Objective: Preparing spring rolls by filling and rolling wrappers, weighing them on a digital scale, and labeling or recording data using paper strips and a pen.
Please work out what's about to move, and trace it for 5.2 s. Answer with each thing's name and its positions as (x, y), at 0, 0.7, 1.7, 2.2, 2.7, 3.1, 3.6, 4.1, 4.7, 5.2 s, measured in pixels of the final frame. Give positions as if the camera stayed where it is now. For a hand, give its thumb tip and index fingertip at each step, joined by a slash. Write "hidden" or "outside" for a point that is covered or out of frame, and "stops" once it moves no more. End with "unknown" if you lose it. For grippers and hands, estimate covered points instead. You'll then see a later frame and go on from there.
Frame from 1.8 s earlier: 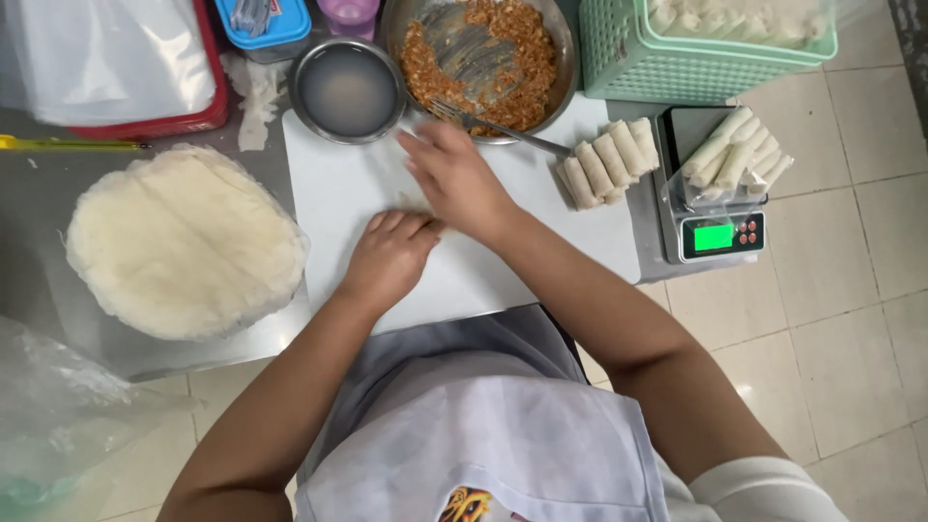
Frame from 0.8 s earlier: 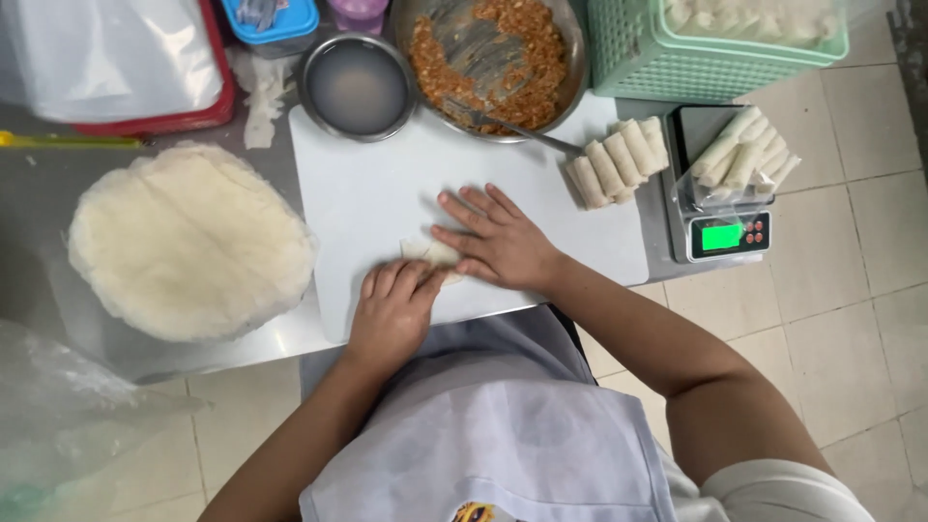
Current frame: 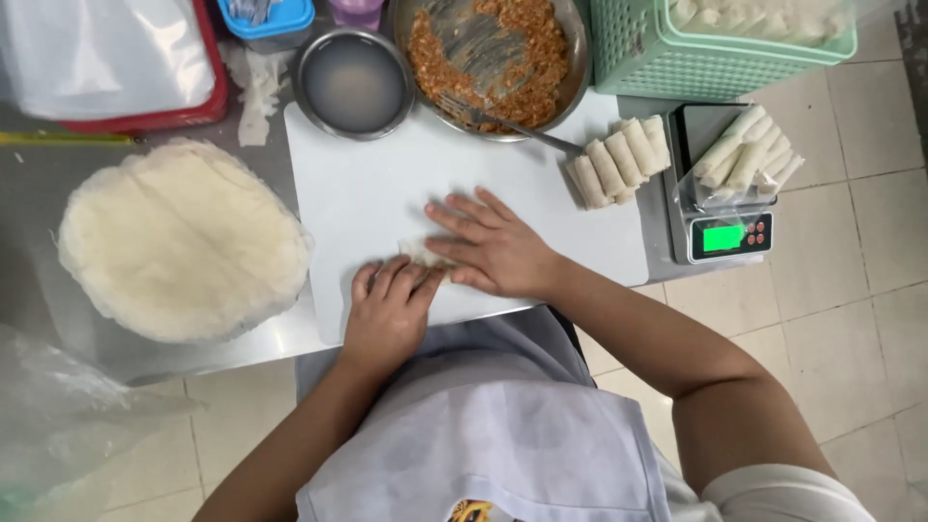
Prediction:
spring roll: (423, 258) (417, 263) (430, 238) (456, 254) (797, 146) (756, 164) stops
spring roll wrapper: hidden hidden hidden hidden hidden hidden hidden (131, 226) (511, 258) (446, 256)
left hand: (425, 284)/(442, 271) (426, 288)/(441, 273) (422, 232)/(421, 227) (432, 271)/(427, 221) (431, 274)/(437, 247) (430, 274)/(438, 249) (264, 262)/(250, 251) (288, 237)/(285, 235) (477, 264)/(477, 234) (383, 298)/(389, 293)
right hand: (454, 276)/(422, 239) (429, 257)/(403, 243) (441, 227)/(439, 220) (472, 256)/(469, 241) (814, 159)/(808, 158) (744, 196)/(740, 189) (484, 269)/(475, 261) (480, 267)/(477, 259) (551, 200)/(546, 183) (499, 304)/(493, 297)

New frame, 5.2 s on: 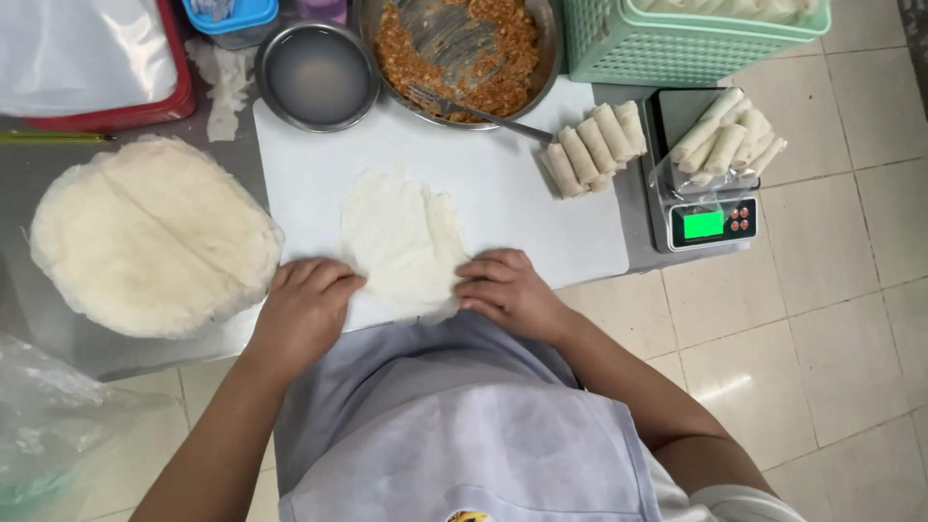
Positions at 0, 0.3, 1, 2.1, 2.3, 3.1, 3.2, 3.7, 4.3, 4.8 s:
metal fork: (481, 115) (481, 115) (481, 115) (481, 115) (481, 115) (478, 56) (478, 55) (500, 96) (478, 263) (467, 117)
portion of orange filling: hidden hidden hidden hidden hidden hidden (417, 56) (445, 100) (417, 276) (414, 281)
left hand: (350, 289)/(357, 284) (409, 280)/(418, 269) (415, 299)/(408, 270) (440, 283)/(441, 264) (444, 324)/(441, 299) (430, 325)/(415, 313) (431, 328)/(414, 315) (410, 303)/(399, 269) (426, 291)/(427, 230) (412, 304)/(398, 246)
right hand: (464, 293)/(458, 285) (466, 189)/(471, 188) (480, 229)/(474, 216) (469, 258)/(472, 244) (520, 166)/(528, 156) (496, 56)/(514, 72) (496, 48)/(510, 63) (520, 99)/(529, 108) (504, 257)/(513, 253) (505, 139)/(492, 119)

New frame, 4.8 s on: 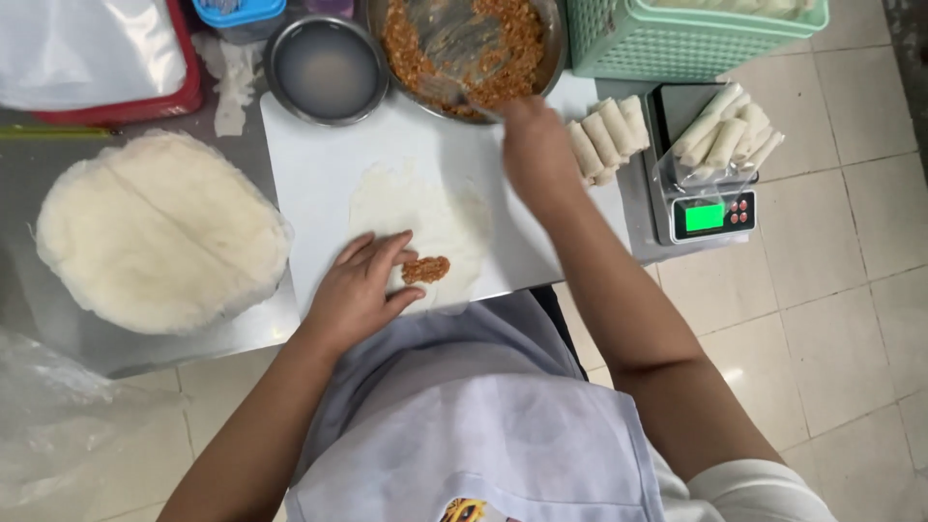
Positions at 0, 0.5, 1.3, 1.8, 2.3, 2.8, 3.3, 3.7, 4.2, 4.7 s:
spring roll wrapper: (420, 235) (415, 225) (414, 204) (419, 203) (426, 203) (410, 204) (407, 189) (416, 205) (404, 235) (398, 235)
left hand: (423, 293)/(409, 235) (392, 316)/(380, 257) (410, 255)/(422, 226) (401, 244)/(409, 223) (417, 250)/(414, 223) (411, 253)/(415, 225) (413, 217)/(414, 209) (410, 212)/(420, 196) (406, 273)/(418, 259) (404, 271)/(411, 258)
right hand: (515, 129)/(501, 108) (459, 260)/(460, 253) (433, 250)/(423, 225) (422, 243)/(409, 236) (462, 235)/(453, 226) (437, 242)/(426, 219) (429, 224)/(422, 211) (337, 128)/(336, 93) (435, 257)/(420, 223) (411, 222)/(386, 197)

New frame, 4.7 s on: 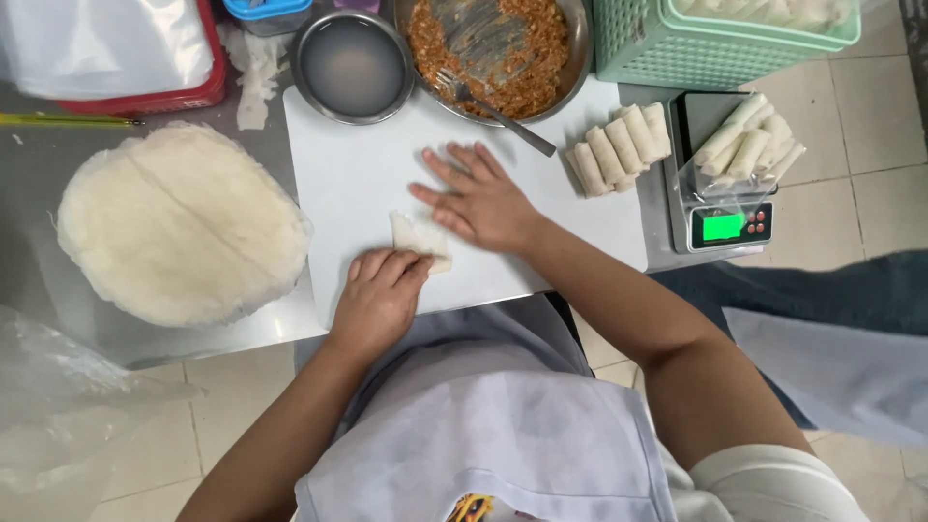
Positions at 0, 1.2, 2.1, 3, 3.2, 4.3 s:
spring roll wrapper: (420, 244) (420, 249) (424, 218) (817, 129) (795, 152) hidden
left hand: (425, 279)/(431, 266) (425, 272)/(422, 256) (410, 227)/(404, 215) (396, 242)/(414, 222) (401, 244)/(411, 224) (405, 245)/(415, 229)
right hand: (433, 231)/(409, 204) (442, 253)/(438, 245) (432, 213)/(431, 206) (802, 140)/(799, 141) (815, 150)/(808, 145) (802, 133)/(823, 127)

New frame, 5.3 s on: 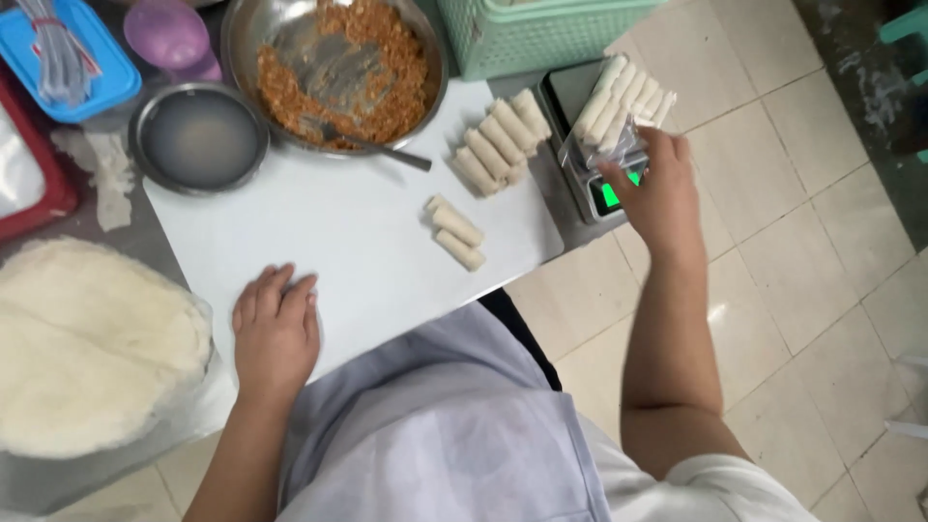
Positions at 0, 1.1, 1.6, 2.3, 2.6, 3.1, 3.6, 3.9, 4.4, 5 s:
clear plastic bag of spring rolls: (621, 113) (375, 301) (289, 294) (292, 292) (292, 284) (289, 286) (284, 288) stops
left hand: (311, 294)/(311, 277) (246, 272)/(227, 246) (390, 292)/(387, 259) (394, 305)/(394, 286) (364, 316)/(359, 311) (381, 328)/(367, 304) (383, 328)/(375, 317) (325, 329)/(267, 301) (342, 332)/(275, 292) (344, 335)/(292, 291)
right hand: (593, 172)/(628, 129) (451, 263)/(421, 275) (432, 287)/(419, 284) (395, 282)/(385, 252) (420, 267)/(425, 259) (414, 272)/(401, 258) (383, 308)/(349, 293) (353, 303)/(319, 290) (349, 319)/(327, 299) (380, 308)/(354, 277)

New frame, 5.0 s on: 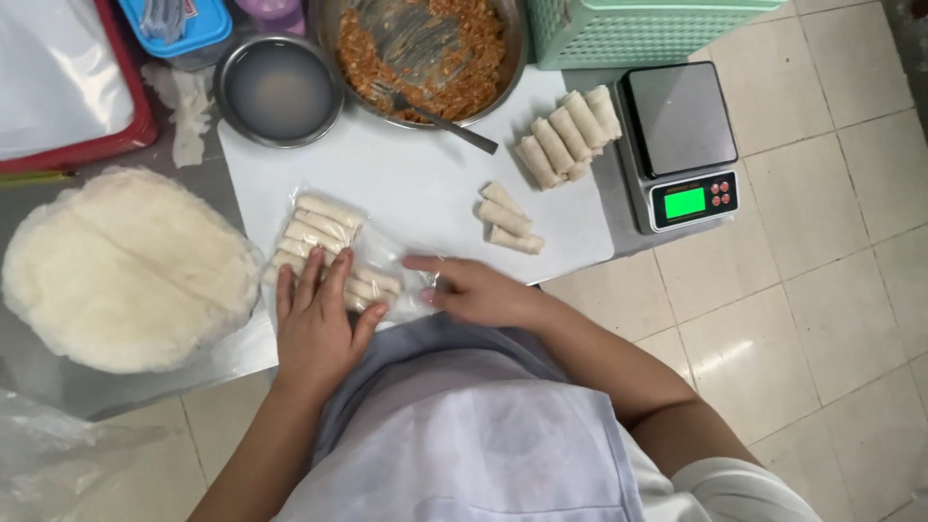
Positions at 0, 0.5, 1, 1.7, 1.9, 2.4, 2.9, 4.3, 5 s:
bunch of three spring rolls: (508, 219) (522, 204) (520, 215) (466, 265) (454, 282) (443, 275) (489, 295) (435, 279) (429, 268)
left hand: (388, 308)/(345, 257) (528, 251)/(537, 246) (524, 280)/(528, 272) (446, 272)/(449, 225) (455, 286)/(447, 239) (437, 270)/(424, 232) (475, 282)/(449, 226) (392, 281)/(386, 266) (417, 241)/(421, 200)
right hand: (429, 287)/(407, 252) (555, 196)/(550, 178) (524, 204)/(525, 168) (469, 281)/(505, 241) (469, 288)/(489, 249) (477, 281)/(478, 243) (479, 299)/(461, 240) (427, 295)/(440, 248) (444, 305)/(452, 228)

